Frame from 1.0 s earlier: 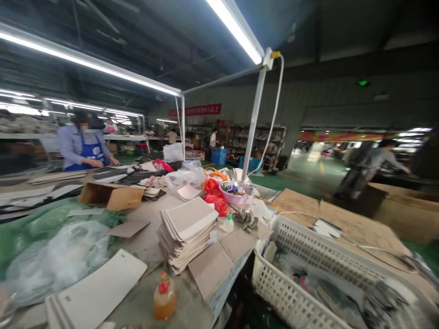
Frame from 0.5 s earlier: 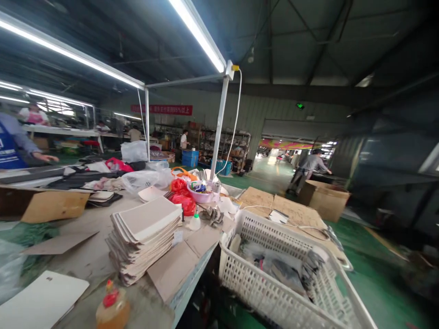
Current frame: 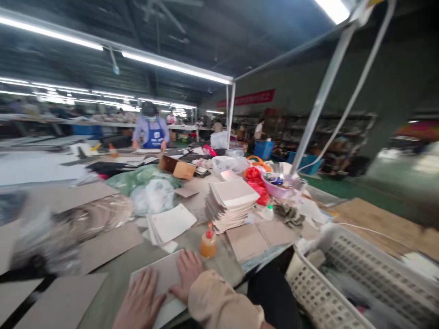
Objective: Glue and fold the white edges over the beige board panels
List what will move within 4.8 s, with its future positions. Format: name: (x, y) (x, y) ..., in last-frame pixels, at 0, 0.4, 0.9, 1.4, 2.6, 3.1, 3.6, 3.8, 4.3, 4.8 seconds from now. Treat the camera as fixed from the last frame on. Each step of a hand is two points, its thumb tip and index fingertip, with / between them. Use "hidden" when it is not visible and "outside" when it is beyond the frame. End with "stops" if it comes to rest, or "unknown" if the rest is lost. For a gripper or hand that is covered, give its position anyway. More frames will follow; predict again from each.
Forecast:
amber glue bottle with red nozzle: (209, 244) (209, 244) (209, 244) (202, 246) (159, 266) (197, 248) (167, 261) (159, 256) (204, 238) (205, 243)
right hand: (166, 294)/(176, 259) (171, 286)/(179, 260) (208, 256)/(223, 236) (198, 255)/(205, 239) (171, 256)/(161, 257) (208, 243)/(198, 243) (179, 253)/(169, 254) (169, 253)/(162, 248) (202, 243)/(209, 236) (210, 260)/(215, 248)

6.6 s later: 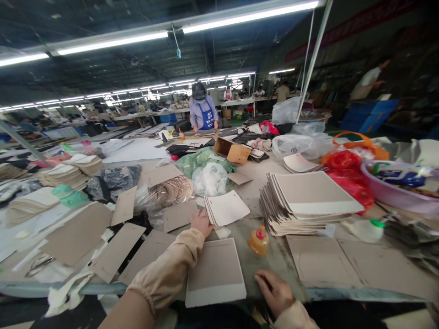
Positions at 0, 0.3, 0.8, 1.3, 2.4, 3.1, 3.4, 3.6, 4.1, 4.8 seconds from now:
narrow white strip: hidden (218, 226) (205, 222) (215, 287) (216, 248) stops
left hand: (215, 225)/(213, 214) (217, 227)/(215, 218) (202, 225)/(198, 226) (212, 290)/(205, 291) (201, 250)/(198, 254) (199, 254)/(198, 247) (197, 278)/(201, 270) stops
right hand: (259, 277)/(255, 278) (259, 278)/(255, 278) (259, 278)/(257, 274) (224, 296)/(221, 281) (229, 245)/(229, 236) (228, 246)/(228, 230) (210, 270)/(206, 250) (204, 276)/(203, 254) unknown

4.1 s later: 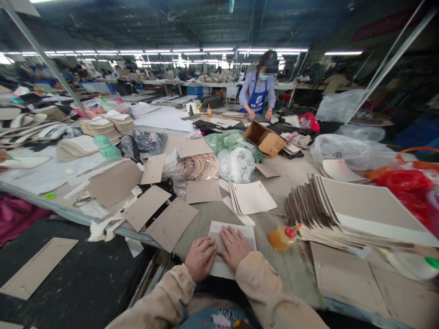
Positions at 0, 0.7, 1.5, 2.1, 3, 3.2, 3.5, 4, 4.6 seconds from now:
left hand: (214, 253)/(219, 248) (214, 253)/(219, 248) (218, 248)/(219, 231) stops

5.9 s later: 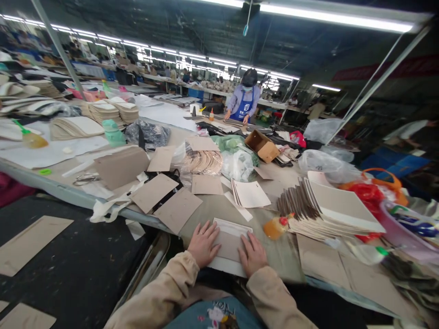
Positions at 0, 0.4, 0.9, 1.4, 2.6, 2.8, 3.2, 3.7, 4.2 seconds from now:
beige board panel with white edges: (228, 247) (229, 247) (237, 250) (243, 259) (250, 282) (249, 284) (250, 287) stops
narrow white strip: (233, 229) (232, 230) (239, 229) (245, 236) (254, 258) (254, 260) (253, 262) stops
left hand: (220, 246)/(222, 230) (219, 242)/(220, 229) (222, 226)/(217, 217) (233, 225)/(232, 226) (240, 237)/(236, 244) (238, 238)/(235, 244) (238, 241)/(238, 247) (242, 238)/(240, 249) (240, 242)/(241, 249)
right hand: (242, 248)/(243, 237) (247, 244)/(254, 231) (263, 240)/(260, 235) (271, 244)/(266, 240) (285, 255)/(273, 254) (284, 255)/(272, 255) (283, 257)/(273, 257) (284, 259)/(274, 261) (284, 260)/(274, 262)

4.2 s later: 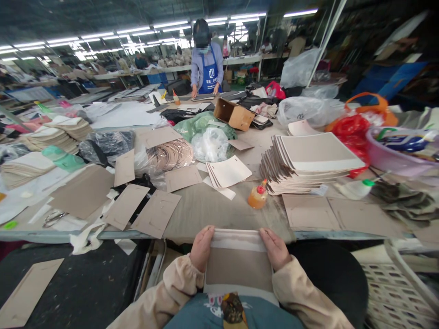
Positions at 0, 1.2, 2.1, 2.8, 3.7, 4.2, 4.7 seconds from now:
left hand: (214, 228)/(218, 235) (217, 229)/(222, 231) (219, 230)/(223, 229) (221, 231)/(224, 232) (223, 238)/(224, 236) (219, 239)/(221, 237) (220, 236)/(221, 236)
right hand: (261, 230)/(255, 234) (260, 235)/(258, 229) (256, 234)/(259, 232) (258, 234)/(259, 231) (258, 238)/(259, 232) stops

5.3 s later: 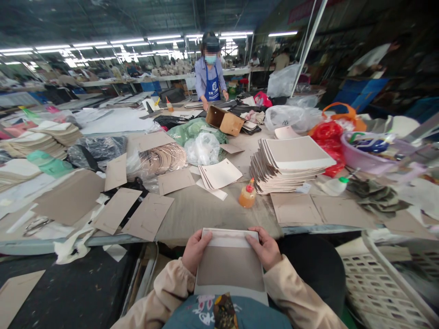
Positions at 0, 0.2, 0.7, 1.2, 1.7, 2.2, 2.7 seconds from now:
left hand: (212, 233)/(214, 235) (210, 232)/(213, 236) (210, 232)/(214, 235) (211, 233)/(215, 233) (211, 234)/(215, 233) (210, 243)/(215, 244) (210, 239)/(213, 239)
right hand: (249, 235)/(249, 231) (247, 237)/(248, 229) (248, 238)/(248, 227) (250, 238)/(250, 228) (250, 239)/(250, 228) (254, 243)/(254, 233) (252, 239)/(252, 229)

